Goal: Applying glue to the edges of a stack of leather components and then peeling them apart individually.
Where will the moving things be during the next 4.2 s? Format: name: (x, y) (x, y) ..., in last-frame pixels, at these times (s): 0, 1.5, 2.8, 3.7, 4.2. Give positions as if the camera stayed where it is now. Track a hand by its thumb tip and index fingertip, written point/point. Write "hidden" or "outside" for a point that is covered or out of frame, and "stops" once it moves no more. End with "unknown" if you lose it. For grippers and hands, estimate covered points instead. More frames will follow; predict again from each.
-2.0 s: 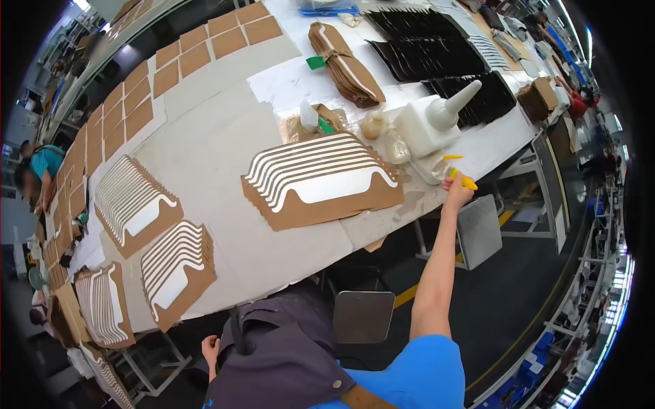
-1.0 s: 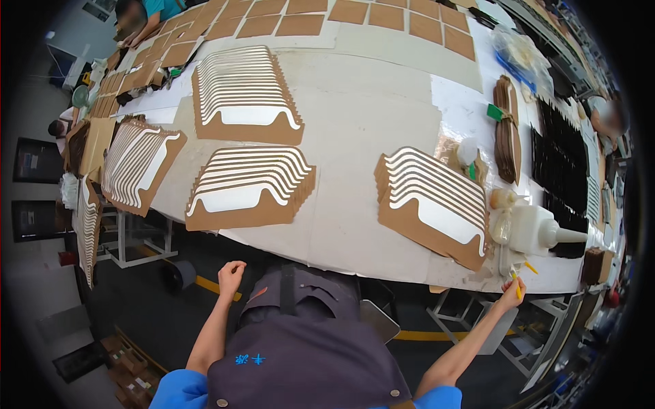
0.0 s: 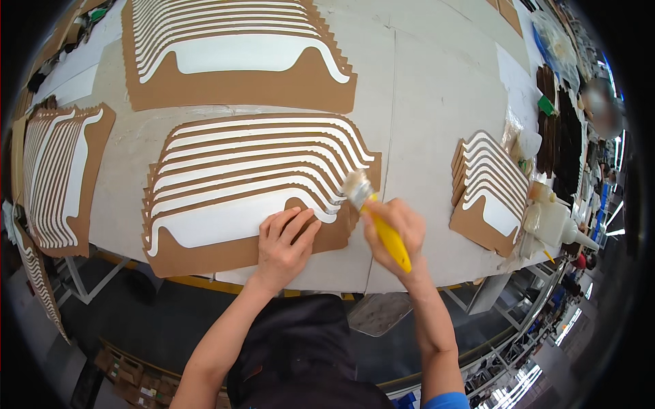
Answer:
yellow-handled glue brush: (379, 220) (379, 197) (377, 123) (375, 205) (346, 214)
right hand: (366, 217)/(370, 205) (360, 189)/(362, 181) (357, 120)/(360, 120) (354, 196)/(356, 192) (334, 211)/(333, 202)

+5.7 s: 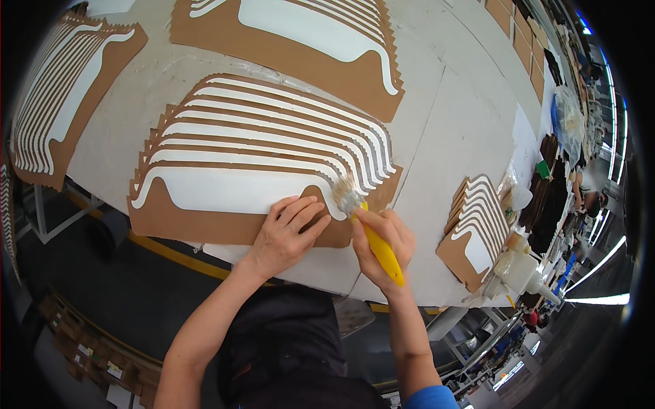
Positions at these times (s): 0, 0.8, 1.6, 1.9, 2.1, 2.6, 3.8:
yellow-handled glue brush: (370, 230) (386, 202) (428, 198) (421, 163) (407, 155) (415, 183) (362, 189)
right hand: (356, 222)/(359, 212) (376, 192)/(380, 190) (421, 184)/(419, 184) (417, 151)/(413, 150) (403, 144)/(402, 143) (410, 173)/(411, 174) (346, 181)/(350, 176)

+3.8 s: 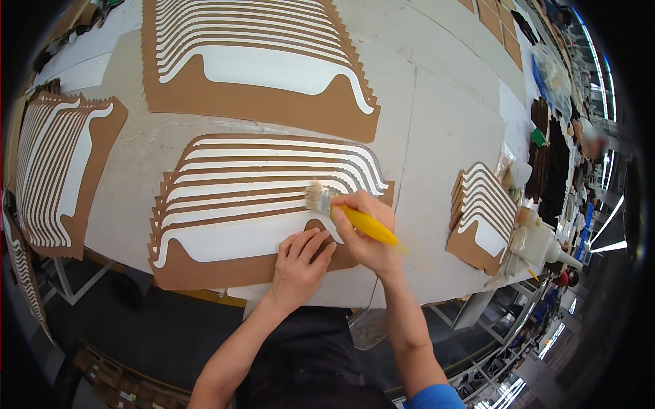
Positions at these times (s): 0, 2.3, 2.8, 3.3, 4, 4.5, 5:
yellow-handled glue brush: (353, 215) (410, 194) (397, 215) (483, 219) (554, 151) (544, 129) (535, 113)
medium fanned stack of brown and white leather pieces: (266, 210) (259, 209) (262, 207) (313, 207) (473, 104) (465, 100) (465, 100)
left hand: (324, 258)/(331, 245) (168, 206)/(169, 179) (174, 225)/(175, 194) (219, 242)/(214, 194) (452, 61)/(438, 44) (430, 146)/(436, 131) (416, 156)/(423, 137)
right hand: (337, 211)/(340, 205) (384, 196)/(397, 180) (361, 213)/(377, 203) (436, 215)/(449, 209) (539, 145)/(543, 141) (534, 121)/(531, 120) (526, 108)/(525, 107)

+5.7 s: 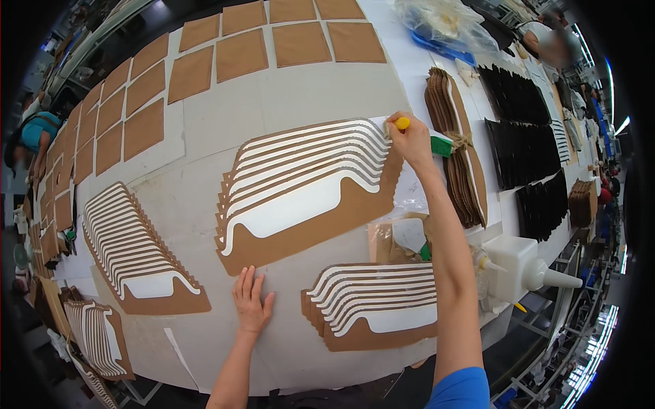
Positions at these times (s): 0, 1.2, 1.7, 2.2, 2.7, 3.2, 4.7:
yellow-handled glue brush: (399, 124) (423, 148) (445, 181) (510, 342) (512, 288) (510, 308) (510, 308)
left hand: (270, 293)/(260, 276) (273, 291)/(260, 273) (275, 291)/(263, 273) (260, 287)/(254, 272) (227, 383)/(224, 380) outside (167, 377)/(156, 365)
right hand: (391, 123)/(392, 121) (405, 141)/(404, 138) (422, 168)/(421, 165) (507, 330)/(508, 328) (509, 273)/(505, 279) (465, 303)/(465, 299) (157, 322)/(159, 311)

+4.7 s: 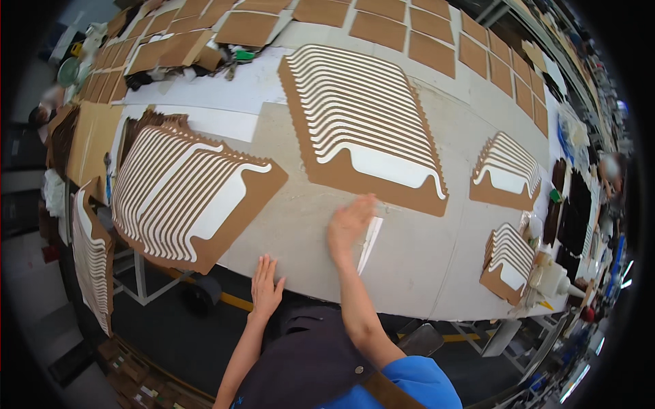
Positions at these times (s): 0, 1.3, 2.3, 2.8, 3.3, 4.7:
large fanned stack of brown and white leather pieces: (368, 135) (368, 135) (360, 131) (368, 130) (368, 127) (352, 169)
left hand: (283, 280)/(275, 261) (243, 206)/(255, 201) (300, 116)/(291, 113) (318, 123)/(316, 115) (325, 121)/(324, 111) (295, 180)/(293, 162)
right hand: (332, 208)/(358, 197) (237, 259)/(248, 234) (360, 262)/(356, 260) (318, 189)/(307, 180) (315, 180)/(320, 159) (356, 229)/(358, 223)

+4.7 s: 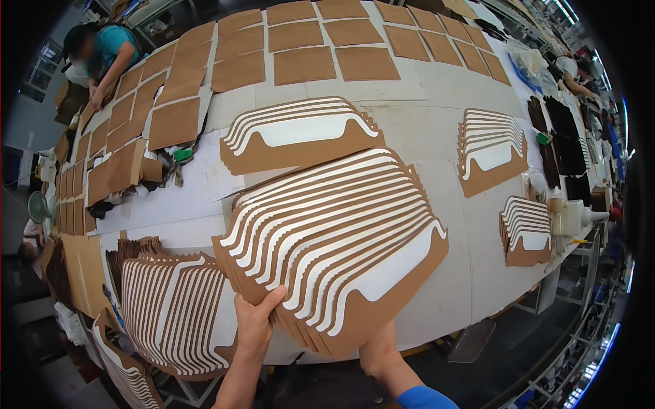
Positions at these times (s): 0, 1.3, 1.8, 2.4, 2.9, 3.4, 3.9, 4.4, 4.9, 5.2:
large fanned stack of brown and white leather pieces: (336, 251) (335, 321) stops
small fanned stack of brown and white leather pieces: (300, 135) (300, 135) (286, 133) (292, 130) (278, 174) (307, 231) (304, 228) (302, 213) stops
single brown leather piece with white insert: (302, 143) (302, 143) (288, 141) (296, 137) (286, 187) (311, 238) (312, 237) (307, 241) (320, 265) (315, 163)
left hand: (283, 288)/(274, 267) (250, 336)/(250, 331) (228, 154)/(219, 149) (241, 136)/(229, 132) (201, 182)/(173, 155) (228, 264)/(214, 252) (269, 249)/(267, 232) (274, 248)/(274, 224) (256, 257)/(260, 244) (236, 178)/(234, 175)
right hand: (366, 300)/(365, 287) (414, 361)/(407, 360) (401, 368)/(398, 367) (376, 286)/(370, 280) (360, 156)/(338, 147) (398, 211)/(389, 212) (383, 223)/(388, 224) (363, 251)/(367, 248) (398, 269)/(408, 261) (403, 138)/(404, 141)

